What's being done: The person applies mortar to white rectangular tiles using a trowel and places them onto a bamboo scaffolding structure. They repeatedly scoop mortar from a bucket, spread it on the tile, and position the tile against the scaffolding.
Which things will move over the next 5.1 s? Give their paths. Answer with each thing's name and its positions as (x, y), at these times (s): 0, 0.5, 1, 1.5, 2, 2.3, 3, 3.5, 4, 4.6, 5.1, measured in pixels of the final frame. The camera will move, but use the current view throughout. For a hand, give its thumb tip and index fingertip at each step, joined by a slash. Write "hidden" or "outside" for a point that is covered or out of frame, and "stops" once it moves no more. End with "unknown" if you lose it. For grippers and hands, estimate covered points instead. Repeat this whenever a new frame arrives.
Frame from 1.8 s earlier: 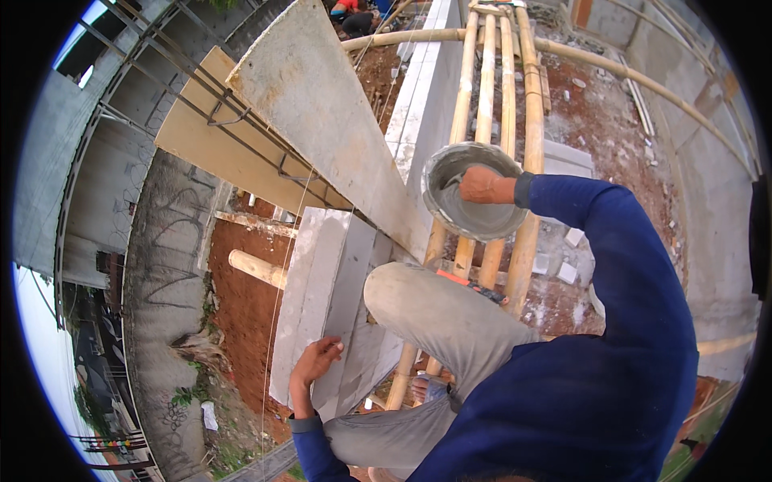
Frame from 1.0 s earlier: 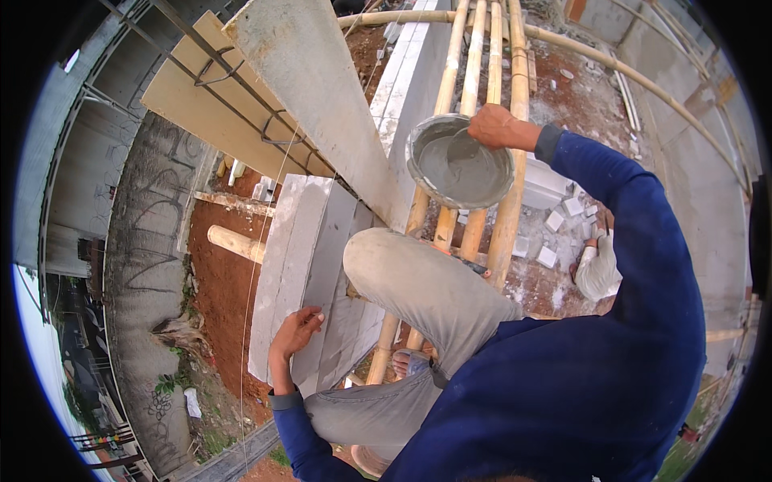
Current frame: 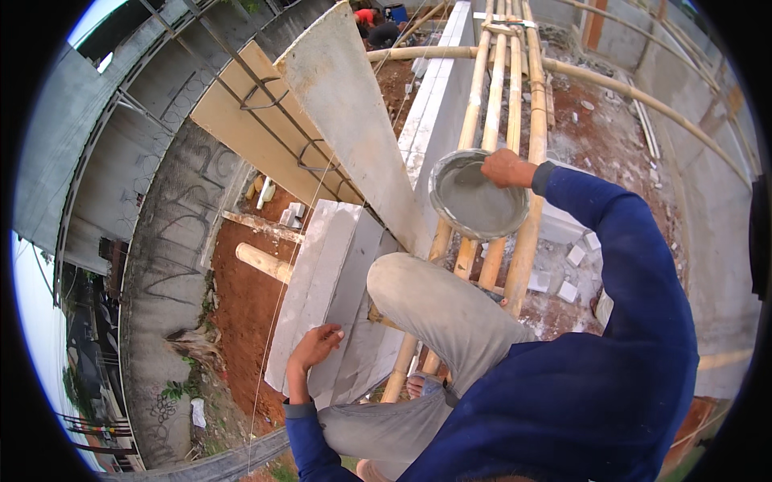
green-handled mortar trowel: (475, 175) (498, 206) (476, 182) (498, 208) (478, 218) (475, 212) (474, 177) (491, 210) (480, 175) (473, 162) (497, 210)
right hand: (497, 181)/(498, 176) (509, 214)/(507, 206) (502, 187)/(502, 182) (509, 215)/(514, 210) (472, 221)/(478, 217) (469, 203)/(477, 205) (497, 188)/(499, 185) (500, 219)/(509, 215) (499, 190)/(501, 190) (489, 169)/(494, 166) (506, 214)/(512, 214)

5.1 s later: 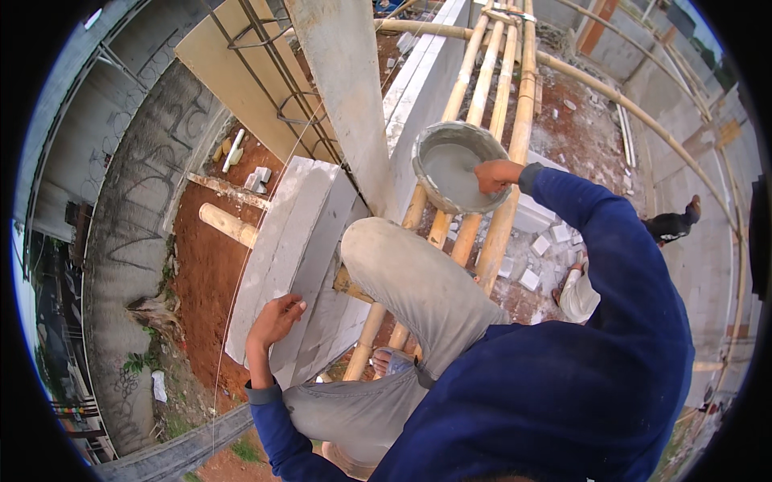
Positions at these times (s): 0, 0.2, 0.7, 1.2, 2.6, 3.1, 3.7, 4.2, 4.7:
green-handled mortar trowel: (480, 186) (481, 184) (471, 169) (464, 156) (446, 169) (475, 148) (466, 179) (467, 192) (462, 151)
right hand: (489, 190)/(496, 192) (485, 188)/(497, 190) (485, 183)/(485, 182) (483, 158)/(490, 155) (466, 188)/(462, 185) (495, 149)/(492, 145) (482, 190)/(482, 183) (485, 195)/(486, 192) (479, 165)/(481, 165)

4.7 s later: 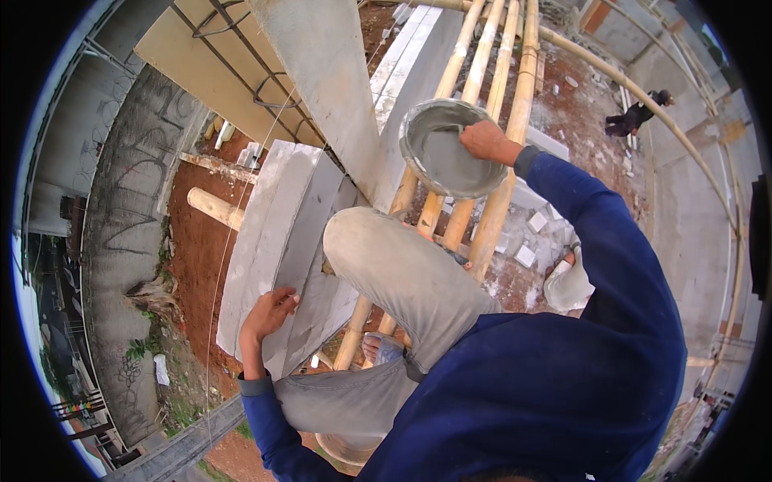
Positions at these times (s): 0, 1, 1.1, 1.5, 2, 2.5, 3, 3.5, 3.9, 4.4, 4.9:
green-handled mortar trowel: (454, 129) hidden hidden hidden (471, 140) (459, 151) (462, 150) (485, 163) (471, 143) (478, 161) (459, 118)
left hand: (296, 297)/(294, 294) (421, 392)/(481, 339) (373, 383)/(442, 336) (272, 377)/(317, 364) (257, 318)/(268, 301) (252, 345)/(255, 306) (287, 318)/(287, 311) (296, 326)/(293, 333) (293, 319)/(292, 323) (297, 332)/(290, 337) (288, 328)/(285, 327)
right hand: (471, 143)/(474, 143) (480, 146)/(479, 137) (477, 142)/(477, 133) (469, 136)/(470, 128) (473, 143)/(475, 135) (467, 162)/(466, 151) (476, 149)/(478, 134) (485, 168)/(489, 157) (485, 138)/(491, 131) (485, 168)/(490, 164) (478, 134)/(481, 132)

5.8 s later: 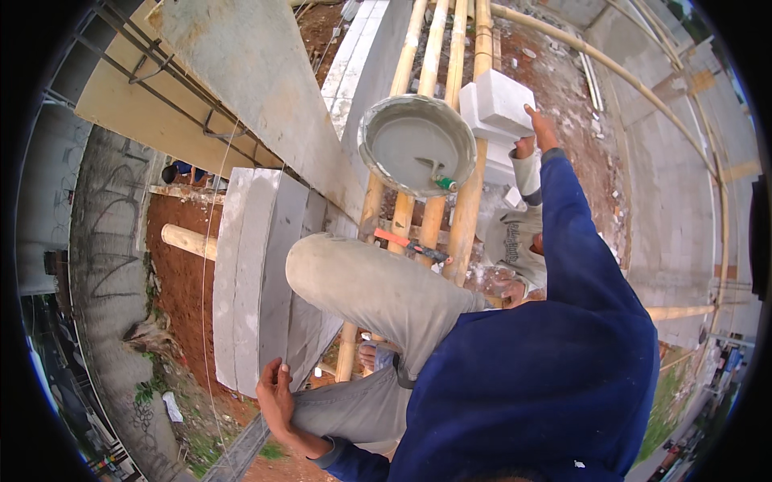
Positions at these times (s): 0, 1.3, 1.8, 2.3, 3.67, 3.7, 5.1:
green-handled mortar trowel: (432, 171) (432, 171) (432, 171) (420, 161) (275, 399) (279, 401) (283, 381)
small white rectangular block: (505, 101) (485, 82) (297, 363) outside (335, 427) (338, 426) (354, 404)
left hand: (282, 365)/(279, 361) (290, 345)/(287, 335) (297, 420)/(291, 369) outside (345, 443)/(335, 435) (349, 438)/(340, 433) (378, 393)/(357, 411)
right hand: (524, 105)/(537, 115) (519, 93)/(505, 97) (388, 272)/(352, 265) (428, 168)/(436, 160) (276, 378)/(285, 362) (282, 381)/(289, 365) (300, 376)/(293, 374)

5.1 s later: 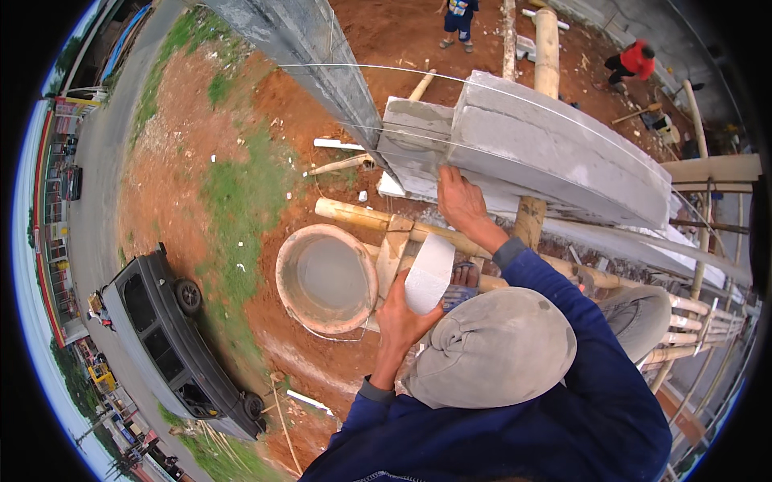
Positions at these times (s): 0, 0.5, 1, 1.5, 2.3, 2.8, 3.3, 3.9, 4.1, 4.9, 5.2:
green-handled mortar trowel: (434, 159) (429, 180) (670, 311) (616, 340) (639, 357) (682, 275) (482, 115) (434, 94) (435, 92) (409, 94) (391, 97)
small white rectangular block: (429, 274) (423, 261) (427, 251) (429, 245) (429, 258) (428, 268) stops
left hand: (439, 303)/(407, 270) (418, 291)/(396, 268) (394, 284)/(374, 260) (381, 289)/(362, 266) (389, 284)/(377, 258) (426, 293)/(402, 265) (451, 298)/(417, 267) stops
right hand: (441, 185)/(444, 175) (448, 211)/(452, 211) (662, 357)/(650, 360) (617, 338)/(610, 346) (636, 371)/(628, 374) (694, 315)/(685, 318) (520, 135)/(515, 153) (471, 119)/(479, 113) (468, 122)/(472, 114) (431, 96)/(434, 96) (407, 91)/(410, 91)

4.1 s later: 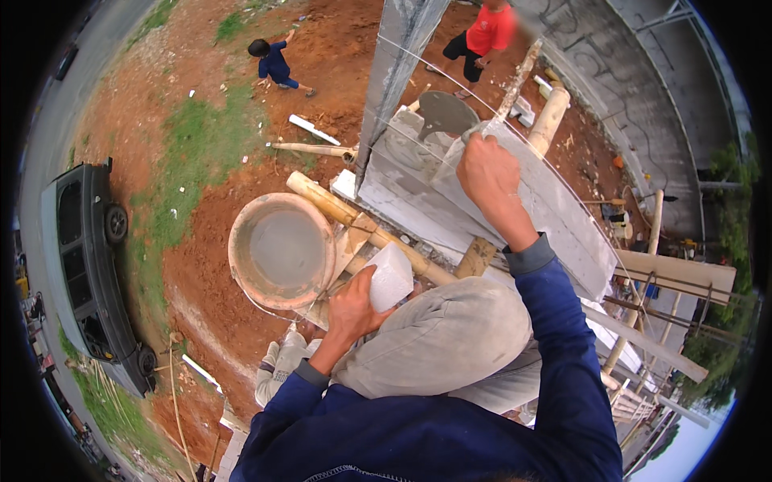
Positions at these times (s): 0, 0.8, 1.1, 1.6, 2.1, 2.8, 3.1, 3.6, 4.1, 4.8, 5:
green-handled mortar trowel: (456, 120) (428, 111) (411, 107) (459, 110) (486, 125) (534, 165) (570, 252) (557, 345) (556, 402) (551, 405) (566, 385)
small white rectangular block: (390, 276) (390, 276) (389, 274) (389, 276) (392, 275) (388, 274) (387, 263) (419, 234) (436, 262) (510, 313) (520, 321)
left hand: (394, 305)/(372, 268) (393, 306)/(373, 268) (392, 305)/(371, 266) (395, 304)/(372, 266) (398, 302)/(373, 263) (395, 301)/(369, 262) (384, 288)/(363, 248) (392, 225)/(389, 208) (426, 260)/(420, 224) (486, 313)/(505, 277) (495, 320)/(518, 286)
right hand: (471, 157)/(476, 152) (444, 121)/(446, 122) (427, 108)/(428, 109) (488, 121)/(487, 122) (512, 140)/(513, 142) (543, 215)/(549, 201) (583, 291)/(582, 289) (546, 374)/(545, 366) (550, 410)/(553, 414) (541, 418)/(536, 417) (557, 409)/(551, 405)

